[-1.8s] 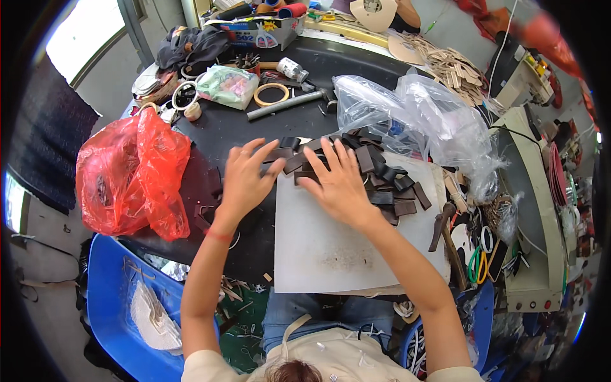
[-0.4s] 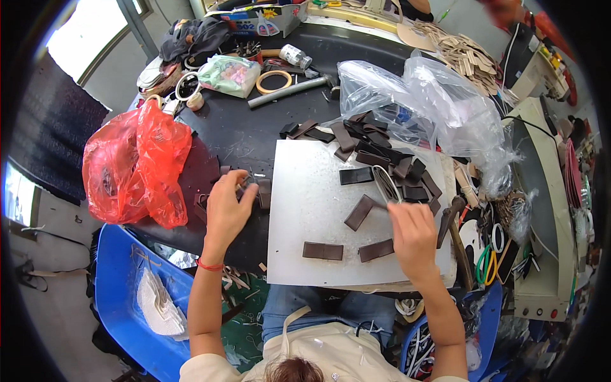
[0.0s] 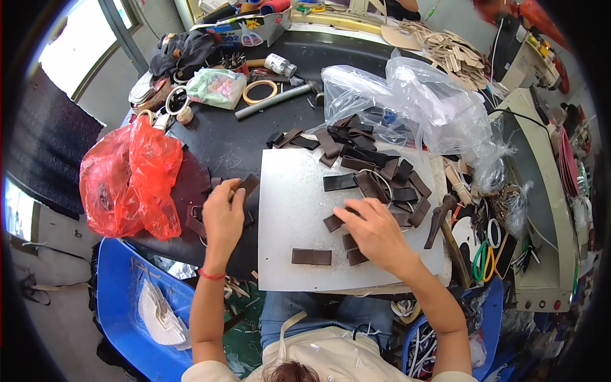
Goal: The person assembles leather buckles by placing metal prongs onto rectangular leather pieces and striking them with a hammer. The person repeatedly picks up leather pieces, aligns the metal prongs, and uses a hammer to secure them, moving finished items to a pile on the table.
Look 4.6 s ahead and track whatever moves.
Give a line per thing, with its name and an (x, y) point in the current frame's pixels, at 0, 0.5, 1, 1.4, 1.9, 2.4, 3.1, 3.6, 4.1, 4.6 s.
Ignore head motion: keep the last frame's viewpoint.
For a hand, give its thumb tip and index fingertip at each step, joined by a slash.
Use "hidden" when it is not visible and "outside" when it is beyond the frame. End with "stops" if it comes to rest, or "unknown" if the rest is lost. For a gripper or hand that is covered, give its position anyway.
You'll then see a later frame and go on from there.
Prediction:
hammer with wooden handle: (449, 239) (450, 234) (452, 232) (474, 226) (403, 215) (365, 201) (381, 199) (359, 229) (379, 239) (377, 210)
slim metal punch: (232, 195) (261, 201) (259, 211) (283, 211) (294, 208) (293, 198) (307, 217) (282, 202) (303, 233) (323, 233)
brown rectangular leather piece: (248, 186) (299, 229) stops
left hand: (246, 192)/(243, 183) (258, 214)/(263, 195) (262, 211)/(267, 196) (289, 214)/(285, 202) (299, 218)/(298, 211) (301, 216)/(297, 205) (304, 228)/(304, 217) (297, 218)/(294, 208) (309, 241)/(309, 234) (320, 250)/(319, 238)
right hand: (348, 229)/(341, 211) (451, 238)/(455, 229) (451, 237)/(454, 233) (464, 232)/(466, 227) (401, 228)/(404, 224) (356, 221)/(378, 214) (369, 221)/(388, 216) (351, 240)/(376, 235) (374, 253)/(383, 241) (367, 237)/(383, 226)

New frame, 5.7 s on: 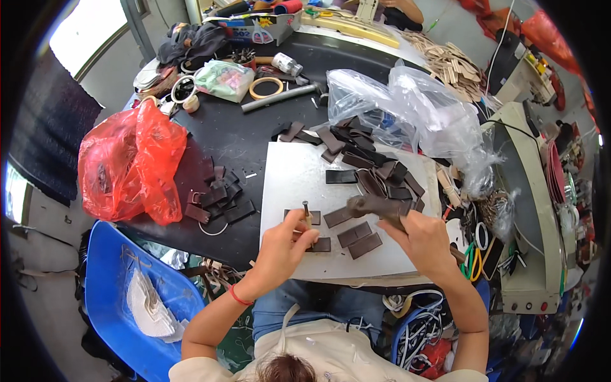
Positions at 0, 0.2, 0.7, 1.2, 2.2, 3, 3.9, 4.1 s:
hammer with wooden handle: (392, 217) (392, 219) (385, 232) (430, 202) (398, 209) (400, 241) (401, 236) (395, 243)
slim metal punch: (306, 212) (302, 209) (322, 199) (344, 212) (341, 216) (339, 215) (356, 223) (344, 217)
left hand: (314, 236)/(311, 222) (312, 219)/(309, 205) (331, 207)/(328, 196) (339, 222)/(340, 211) (339, 225)/(340, 215) (350, 224)/(346, 213) (354, 233)/(354, 220) (351, 229)/(348, 217)
right hand: (381, 228)/(402, 225) (385, 228)/(405, 227) (377, 241)/(398, 239) (413, 221)/(419, 214) (396, 220)/(412, 218) (395, 248)/(414, 246) (400, 245)/(418, 242) (393, 253)/(410, 250)

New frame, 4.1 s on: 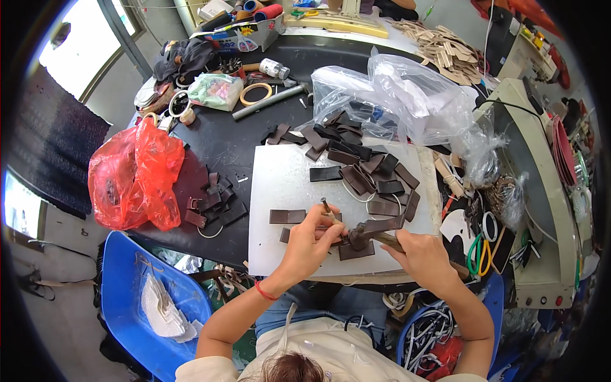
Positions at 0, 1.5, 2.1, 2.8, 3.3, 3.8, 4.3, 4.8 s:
hammer with wooden handle: (387, 238) (403, 252) (415, 247) (398, 256) (402, 253) (446, 231) (443, 221) (443, 221)
slim metal punch: (330, 213) (343, 232) (353, 247) (337, 227) (353, 240) (353, 228) (331, 248) (220, 194)
brown rectangular leather piece: (287, 236) (287, 236) (287, 236) (287, 236) (287, 236) (287, 236) (273, 237) hidden
brown rectangular leather piece: (329, 219) (329, 219) (329, 219) (329, 219) (329, 219) (329, 219) (316, 210) hidden
brown rectangular leather piece: (356, 251) (356, 251) (356, 251) (356, 251) (356, 251) (356, 251) (335, 242) hidden
left hand: (338, 225)/(335, 213) (350, 241)/(347, 231) (358, 249)/(360, 237) (350, 238)/(346, 229) (356, 251)/(356, 242) (361, 243)/(353, 238) (328, 251)/(336, 231) (225, 187)/(217, 172)
right hand: (384, 248)/(402, 244) (401, 262)/(412, 257) (412, 253)/(425, 250) (401, 267)/(413, 260) (402, 263)/(418, 258) (443, 237)/(452, 231) (374, 252)/(381, 232) (277, 264)/(282, 219)

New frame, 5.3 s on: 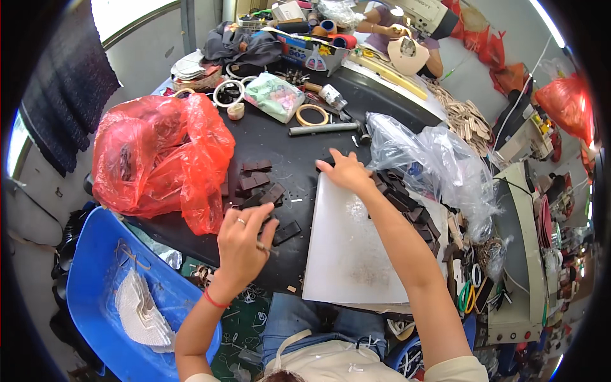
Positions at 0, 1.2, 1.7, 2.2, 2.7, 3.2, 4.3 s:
hammer with wooden handle: (450, 266) (450, 266) (450, 266) (450, 266) (450, 266) (466, 264) (414, 259)
slim metal punch: (264, 248) hidden (352, 284) (355, 272) (343, 242) (350, 250) (367, 251)
brown rectangular leather piece: hidden hidden (365, 252) (377, 246) (392, 285) stops
black rectangular leather piece: hidden hidden (387, 262) (393, 262) (399, 262) stops
left hand: (273, 222)/(270, 206) (384, 181)/(372, 170) (358, 283)/(368, 245) (357, 272)/(354, 260) (337, 253)/(343, 239) (356, 256)/(353, 246) (362, 262)/(365, 250)
right hand: (324, 165)/(335, 153) (383, 258)/(385, 246) (384, 279)/(395, 259) (386, 264)/(391, 249) (456, 272)/(461, 266) (461, 270)/(458, 270) (411, 271)/(431, 269)

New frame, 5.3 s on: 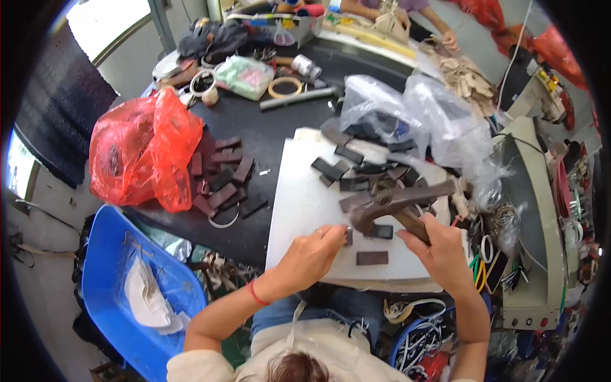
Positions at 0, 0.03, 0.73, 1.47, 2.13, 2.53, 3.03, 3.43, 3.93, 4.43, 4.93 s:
hammer with wooden handle: (407, 216) (408, 222) (417, 268) (427, 253) (467, 244) (427, 248) (416, 245) (421, 243) (440, 217) (416, 240) (513, 221)
slim metal punch: (345, 232) (347, 234) (358, 235) (384, 246) (384, 252) (375, 234) (366, 204) (373, 209) (384, 212) (372, 208) (395, 227)
left hand: (338, 246)/(339, 232) (339, 243)/(339, 230) (365, 245)/(363, 234) (375, 256)/(379, 242) (373, 262)/(378, 252) (374, 251)/(374, 237) (372, 212)/(371, 198) (376, 220)/(375, 211) (380, 225)/(380, 217) (376, 219)/(374, 209) (382, 236)/(386, 228)
right hand: (402, 244)/(422, 237) (398, 246)/(421, 240) (409, 280)/(428, 280) (419, 270)/(439, 270) (452, 263)/(457, 265) (424, 262)/(442, 265) (411, 257)/(431, 257) (415, 256)/(434, 256) (428, 235)/(446, 237) (411, 254)/(429, 254) (471, 234)/(474, 233)

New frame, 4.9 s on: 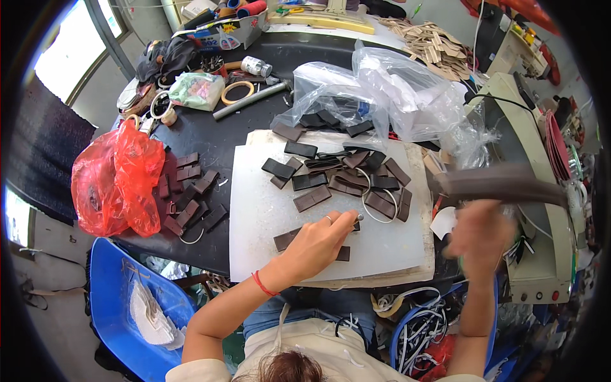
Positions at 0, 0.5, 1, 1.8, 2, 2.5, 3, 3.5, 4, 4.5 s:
hammer with wooden handle: (492, 196) (413, 223) (368, 217) (370, 176) (359, 210) (360, 211) (374, 180) (360, 211) (364, 209) (321, 210)
slim metal punch: (358, 219) (297, 168) (292, 192) (318, 204) (295, 190) (301, 197) (312, 198) (273, 153) (256, 202) (244, 192)
brown rectangular leather piece: (312, 198) (312, 199) (311, 218) stops
black rectangular leather piece: (278, 169) (278, 169) (278, 169) (278, 169) (278, 169) (278, 169) (278, 169) (278, 169) (267, 212) (262, 213)
left hand: (346, 230)/(348, 221) (308, 183)/(305, 172) (301, 201)/(298, 187) (312, 214)/(310, 206) (307, 202)/(303, 193) (307, 211)/(305, 201) (314, 216)/(312, 202) (274, 167)/(277, 153) (253, 208)/(258, 198) (250, 197)/(248, 189)
right hand: (440, 218)/(446, 215) (408, 242)/(423, 239) (363, 232)/(384, 226) (365, 202)/(388, 196) (365, 228)/(386, 220) (365, 228)/(385, 222) (369, 204)/(392, 202) (362, 228)/(383, 225) (362, 223)/(384, 222) (321, 224)/(341, 217)

